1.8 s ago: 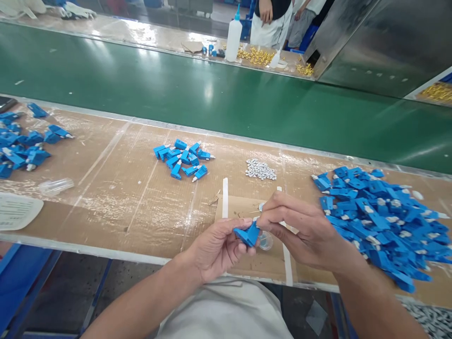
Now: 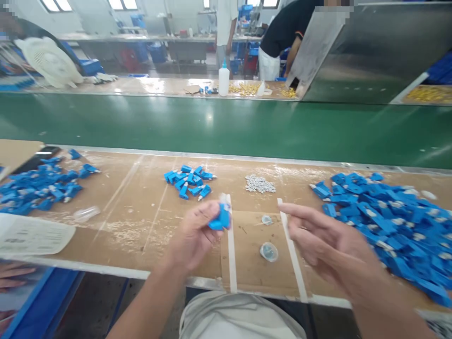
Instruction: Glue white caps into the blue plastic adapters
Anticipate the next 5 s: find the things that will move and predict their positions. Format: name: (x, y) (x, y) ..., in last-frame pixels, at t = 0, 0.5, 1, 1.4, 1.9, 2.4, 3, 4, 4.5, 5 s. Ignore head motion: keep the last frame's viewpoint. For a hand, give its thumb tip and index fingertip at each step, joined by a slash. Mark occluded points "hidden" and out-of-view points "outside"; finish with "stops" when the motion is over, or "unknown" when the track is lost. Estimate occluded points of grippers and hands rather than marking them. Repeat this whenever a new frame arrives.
blue plastic adapter: (221, 218) (162, 176) stops
blue plastic adapter: (321, 190) (321, 190) (320, 171) (287, 212) (240, 223) (233, 222) (264, 250) (263, 256) (240, 236) (234, 237)
thin wooden glue stick: hidden hidden hidden hidden (273, 244) (272, 244) (283, 240) (269, 245) (270, 245) hidden
left hand: (215, 204)/(221, 206) (180, 169)/(180, 167) (233, 220)/(239, 214) (286, 232)/(290, 207) (246, 222)/(246, 219) (235, 221)/(236, 218) (262, 241)/(274, 238) (264, 245)/(278, 250) (238, 230)/(246, 226) (230, 226)/(239, 224)
right hand: (294, 229)/(281, 210) (349, 185)/(342, 185) (310, 167)/(311, 166) (298, 212)/(293, 209) (277, 244)/(276, 245) (274, 247)/(267, 246) (299, 234)/(296, 239) (279, 246)/(277, 249) (276, 244)/(274, 242) (254, 190)/(250, 193)

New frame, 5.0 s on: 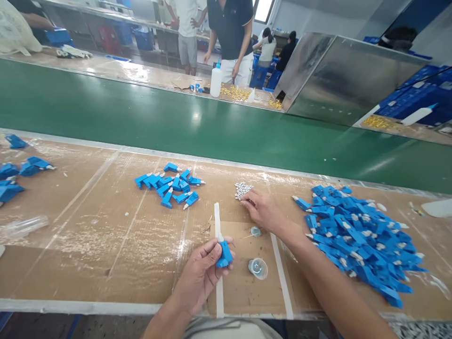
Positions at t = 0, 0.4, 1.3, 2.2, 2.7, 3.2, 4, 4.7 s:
blue plastic adapter: (225, 254) (224, 255) (251, 262) (247, 262) (157, 191) hidden hidden hidden
blue plastic adapter: (302, 203) (302, 203) (302, 203) (302, 203) (302, 203) (304, 199) (262, 246) (237, 244)
left hand: (223, 244)/(231, 240) (222, 244)/(231, 241) (253, 247)/(250, 249) (248, 250)/(247, 253) (169, 192)/(167, 191) (179, 204)/(179, 197) (261, 236)/(261, 243) (235, 237)/(240, 241)
right hand: (246, 200)/(242, 203) (237, 198)/(237, 203) (262, 247)/(260, 255) (257, 253)/(248, 241) (279, 245)/(269, 234) (301, 197)/(306, 198) (271, 248)/(263, 236) (264, 259)/(261, 260)

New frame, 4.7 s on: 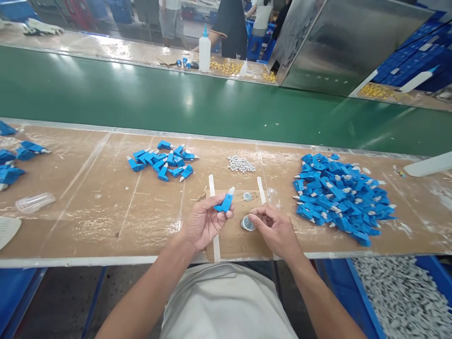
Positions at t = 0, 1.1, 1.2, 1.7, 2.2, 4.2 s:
blue plastic adapter: (225, 202) (246, 217) (246, 218) (243, 219) (229, 212) (190, 210)
thin wooden glue stick: (251, 218) (258, 207) (257, 208) (255, 209) (257, 216) hidden
left hand: (224, 197)/(228, 199) (245, 210)/(252, 217) (245, 210)/(252, 217) (243, 211)/(251, 217) (230, 207)/(235, 211) (200, 200)/(207, 205)
right hand: (250, 215)/(249, 218) (271, 206)/(267, 203) (269, 206)/(266, 203) (264, 211)/(261, 211) (263, 213)/(261, 216) unknown

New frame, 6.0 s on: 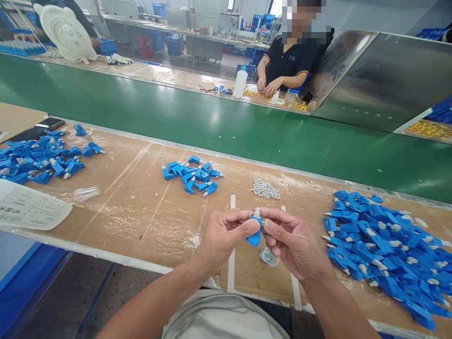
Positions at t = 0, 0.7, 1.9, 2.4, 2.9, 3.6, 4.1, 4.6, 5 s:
blue plastic adapter: hidden hidden hidden (324, 185) (291, 212) (265, 238) (253, 228) (238, 216) (244, 216)
left hand: (260, 222)/(269, 220) (259, 225)/(264, 226) (224, 165)/(224, 158) (279, 231)/(281, 226) (298, 219)/(293, 204) (261, 229)/(265, 241) unknown
right hand: (264, 222)/(256, 213) (258, 222)/(250, 208) (343, 180)/(347, 175) (318, 185)/(318, 183) (292, 222)/(304, 204) unknown

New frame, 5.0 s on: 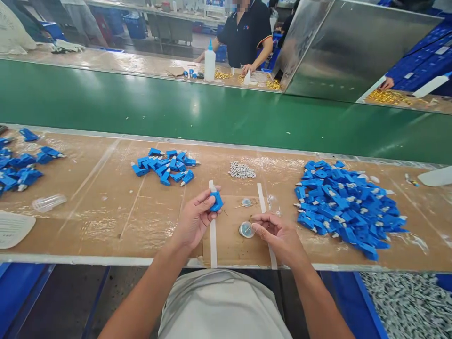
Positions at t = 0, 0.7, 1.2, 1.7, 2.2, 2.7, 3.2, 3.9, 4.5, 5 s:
blue plastic adapter: (216, 201) (214, 202) (212, 215) (216, 218) (232, 215) (246, 224) (246, 222) (237, 219) (219, 212) (217, 213)
thin wooden glue stick: (249, 224) (246, 225) (251, 222) (257, 220) (263, 217) (261, 215) (259, 214) (256, 212) (248, 187) hidden
left hand: (218, 198)/(221, 188) (217, 198)/(220, 190) (212, 212)/(219, 203) (216, 213)/(223, 205) (235, 211)/(239, 215) (246, 214)/(252, 226) (246, 215)/(252, 223) (238, 212)/(243, 220) (219, 206)/(224, 209) (216, 207)/(223, 209)

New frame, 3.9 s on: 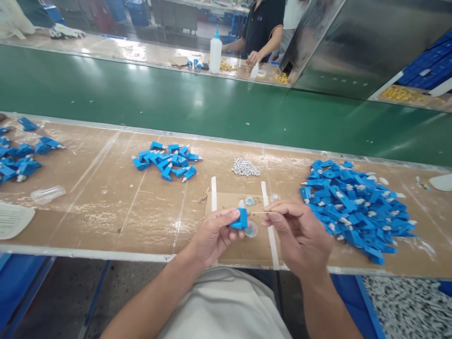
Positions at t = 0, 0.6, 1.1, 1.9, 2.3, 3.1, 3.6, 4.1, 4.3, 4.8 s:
blue plastic adapter: (239, 218) (220, 211) (219, 212) (218, 208) (229, 196) (241, 198) (234, 201) stops
thin wooden glue stick: (260, 213) (251, 185) hidden hidden hidden hidden hidden hidden hidden hidden
small white cap: hidden hidden hidden hidden (253, 184) (264, 193) (250, 198) (242, 198) (241, 198) hidden
left hand: (241, 211)/(246, 220) (220, 205)/(226, 207) (218, 205)/(224, 207) (216, 202)/(222, 205) (229, 187)/(237, 192) (241, 189)/(246, 197) (235, 192)/(246, 195) (235, 195)/(245, 198) (234, 196)/(244, 195) (236, 195)/(246, 202)
right hand: (274, 215)/(271, 216) (256, 185)/(255, 186) (234, 173)/(232, 178) (232, 178)/(232, 183) (255, 184)/(253, 186) (265, 194)/(261, 190) (251, 198)/(248, 199) (243, 197)/(242, 204) (242, 198)/(241, 204) (239, 199)/(241, 205)

